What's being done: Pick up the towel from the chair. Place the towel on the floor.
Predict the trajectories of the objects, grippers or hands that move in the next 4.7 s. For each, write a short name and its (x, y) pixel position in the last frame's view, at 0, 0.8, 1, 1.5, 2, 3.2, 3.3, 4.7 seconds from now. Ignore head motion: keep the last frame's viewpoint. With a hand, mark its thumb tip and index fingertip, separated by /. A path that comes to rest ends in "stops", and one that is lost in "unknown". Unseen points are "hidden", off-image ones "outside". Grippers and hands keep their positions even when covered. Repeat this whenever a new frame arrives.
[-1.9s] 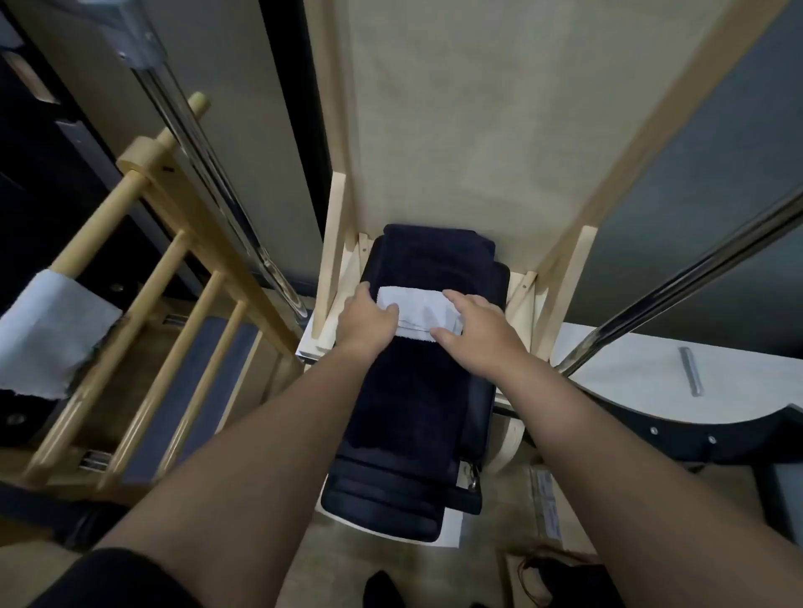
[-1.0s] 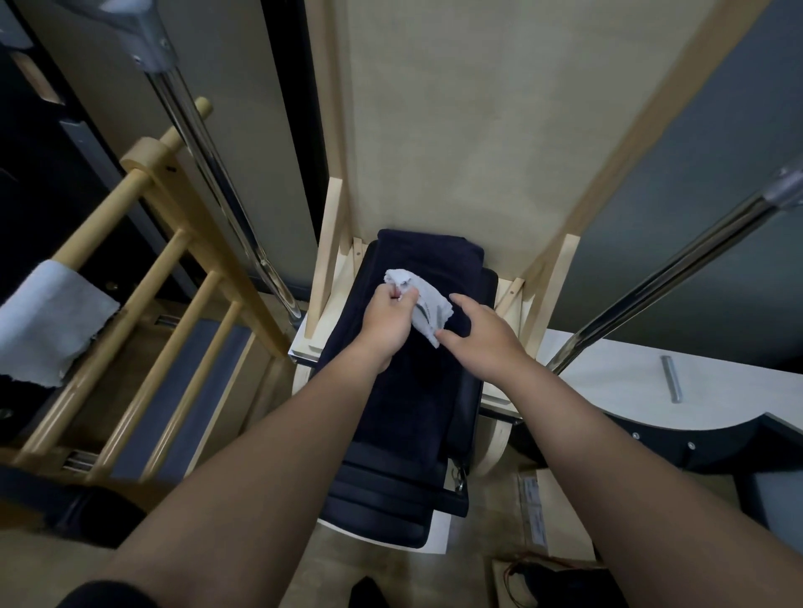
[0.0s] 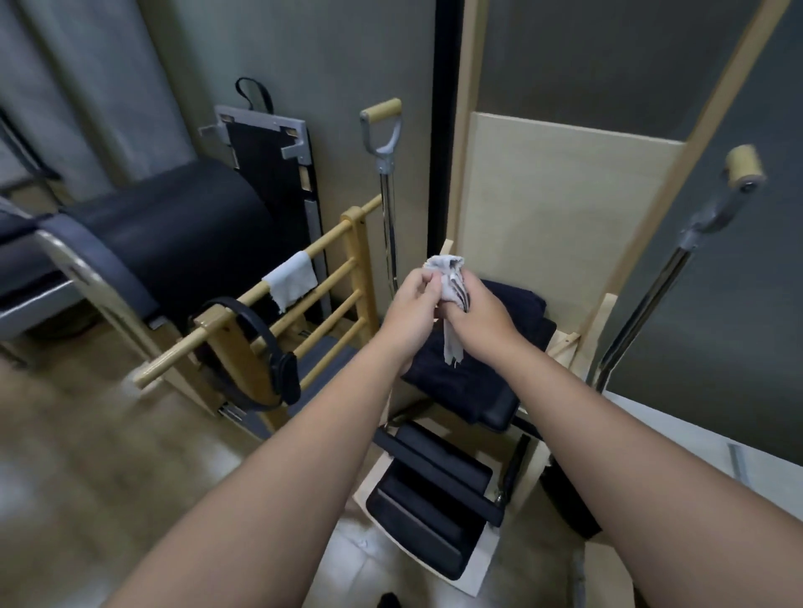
small light gray towel: (450, 295) outside outside hidden hidden hidden hidden outside
left hand: (432, 280)/(445, 288) outside outside unknown
right hand: (441, 299)/(432, 278) outside outside unknown

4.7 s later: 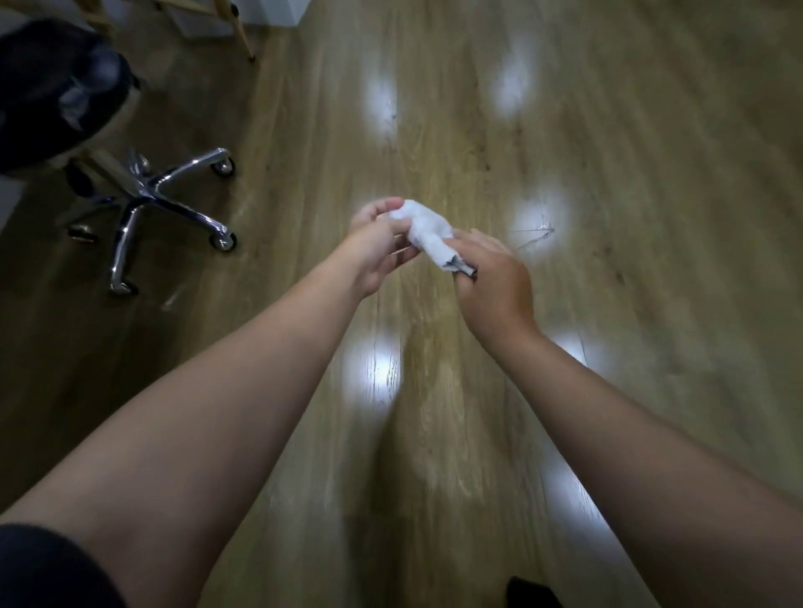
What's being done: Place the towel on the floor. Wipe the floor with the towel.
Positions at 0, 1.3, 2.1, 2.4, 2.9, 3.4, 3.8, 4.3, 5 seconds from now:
small light gray towel: (430, 233) (378, 339) (379, 299) (379, 299) (378, 302) (378, 302) (379, 301) (355, 244) (398, 216)
left hand: (408, 232)/(402, 207) (401, 348)/(389, 322) (396, 315)/(388, 289) (395, 315)/(386, 291) (397, 319)/(387, 293) (396, 320)/(387, 295) (397, 316)/(388, 291) (374, 243)/(357, 227) (421, 221)/(413, 203)
right hand: (463, 272)/(442, 247) (436, 368)/(445, 338) (438, 306)/(450, 275) (438, 308)/(450, 281) (440, 308)/(449, 280) stops

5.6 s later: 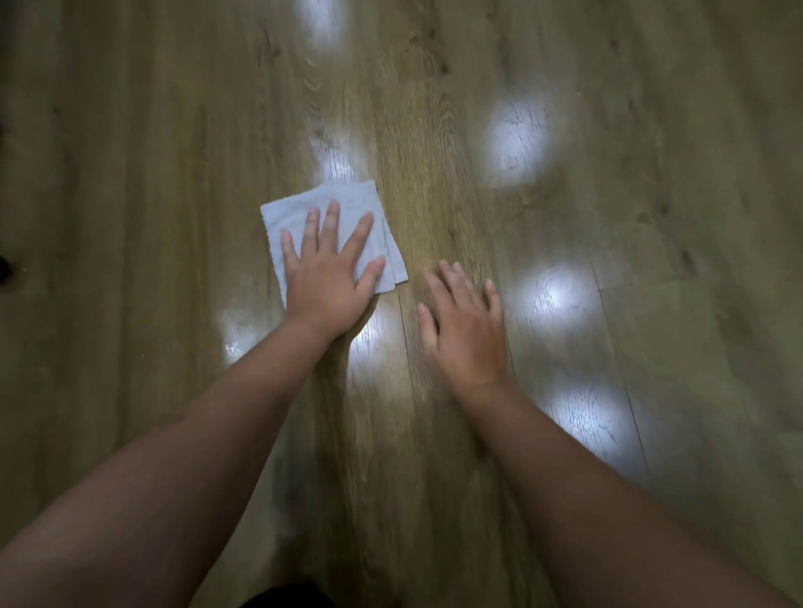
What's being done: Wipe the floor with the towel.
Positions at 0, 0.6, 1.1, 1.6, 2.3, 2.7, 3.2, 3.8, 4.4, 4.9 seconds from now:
small light gray towel: (331, 244) (421, 228) (472, 218) (469, 213) (667, 179) (670, 186) (703, 174) outside outside outside
left hand: (375, 256)/(362, 215) (469, 239)/(451, 199) (460, 253)/(454, 219) (439, 258)/(418, 215) (446, 260)/(424, 226) (491, 255)/(481, 221) (651, 188)/(629, 155) (653, 185)/(630, 156) (654, 185)/(621, 157) (659, 189)/(638, 161)
right hand: (421, 307)/(428, 270) (485, 315)/(502, 270) (507, 283)/(513, 255) (442, 231)/(451, 189) (652, 179)/(655, 149) (634, 196)/(656, 158) (689, 177)/(685, 145) outside outside (772, 176)/(778, 140)

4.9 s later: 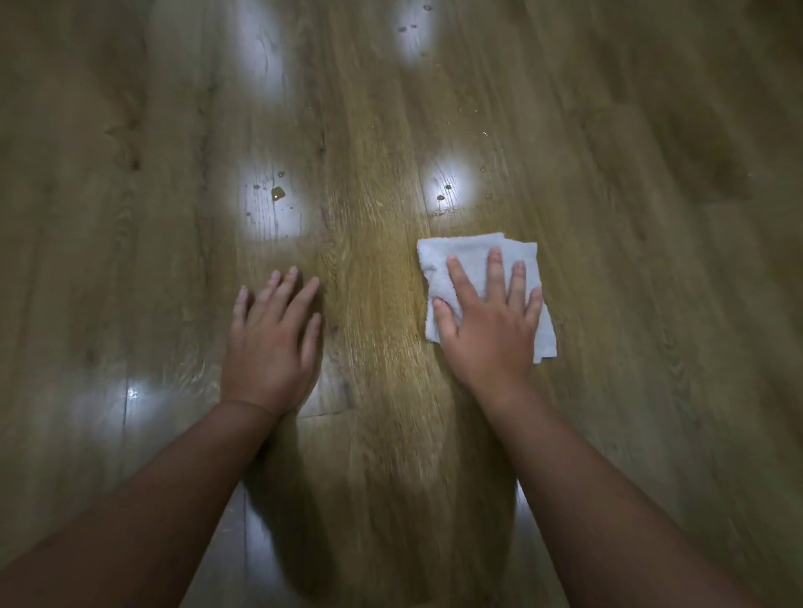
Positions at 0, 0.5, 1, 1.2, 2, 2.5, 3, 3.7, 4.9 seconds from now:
small light gray towel: (486, 295) (485, 295) (490, 287) (548, 275) (622, 290) (625, 287) (626, 281) (649, 248) (728, 265)
left hand: (312, 315)/(310, 279) (431, 316)/(422, 277) (435, 312)/(420, 275) (435, 311)/(419, 276) (436, 312)/(426, 280) (552, 303)/(530, 272) (555, 302)/(535, 273) (552, 302)/(531, 274) (623, 292)/(602, 260)
right hand: (444, 300)/(460, 261) (444, 299)/(471, 257) (456, 289)/(479, 245) (519, 278)/(537, 240) (594, 291)/(604, 255) (599, 288)/(608, 250) (606, 290)/(605, 251) (630, 256)/(629, 220) (699, 269)/(708, 236)

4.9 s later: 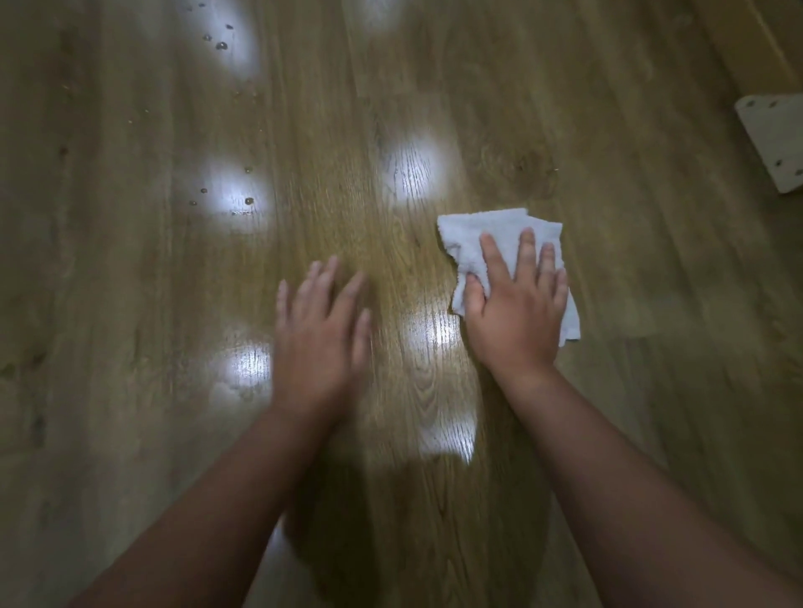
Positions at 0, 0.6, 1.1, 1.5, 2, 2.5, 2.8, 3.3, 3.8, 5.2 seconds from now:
small light gray towel: (508, 273) (584, 224) (551, 198) (482, 186) (490, 171) (463, 183) (463, 184) (460, 185) (369, 188) (368, 184)
left hand: (357, 310)/(351, 273) (411, 282)/(396, 247) (402, 282)/(391, 237) (394, 279)/(392, 238) (397, 281)/(392, 242) (402, 280)/(395, 250) (378, 211)/(370, 188) (332, 204)/(323, 179) (313, 196)/(304, 163) (188, 173)/(194, 145)
right hand: (476, 279)/(494, 240) (560, 216)/(583, 186) (516, 195)/(537, 164) (469, 186)/(484, 150) (467, 166)/(483, 133) (436, 189)/(447, 157) (437, 191)/(446, 158) (433, 183)/(447, 147) (336, 184)/(351, 157) (337, 188)/(353, 157)

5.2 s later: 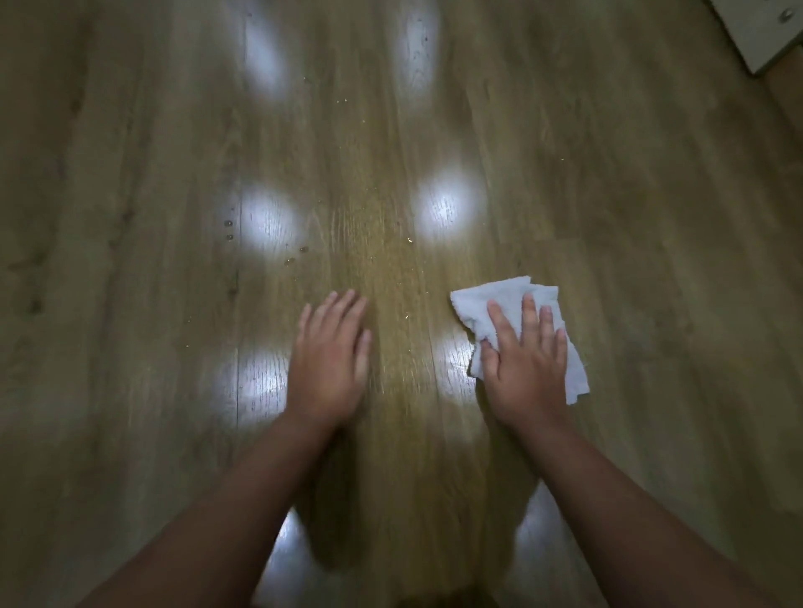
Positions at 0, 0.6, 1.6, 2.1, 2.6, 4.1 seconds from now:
small light gray towel: (519, 338) (411, 316) (348, 337) (368, 311) (340, 310) (188, 364)
left hand: (363, 332)/(360, 297) (291, 343)/(276, 305) (283, 343)/(274, 308) (277, 341)/(266, 303) (189, 363)/(175, 324) (51, 380)/(57, 351)
right hand: (490, 341)/(499, 304) (382, 319)/(399, 279) (310, 350)/(325, 307) (323, 318)/(344, 280) (301, 308)/(328, 269) (151, 372)/(171, 321)

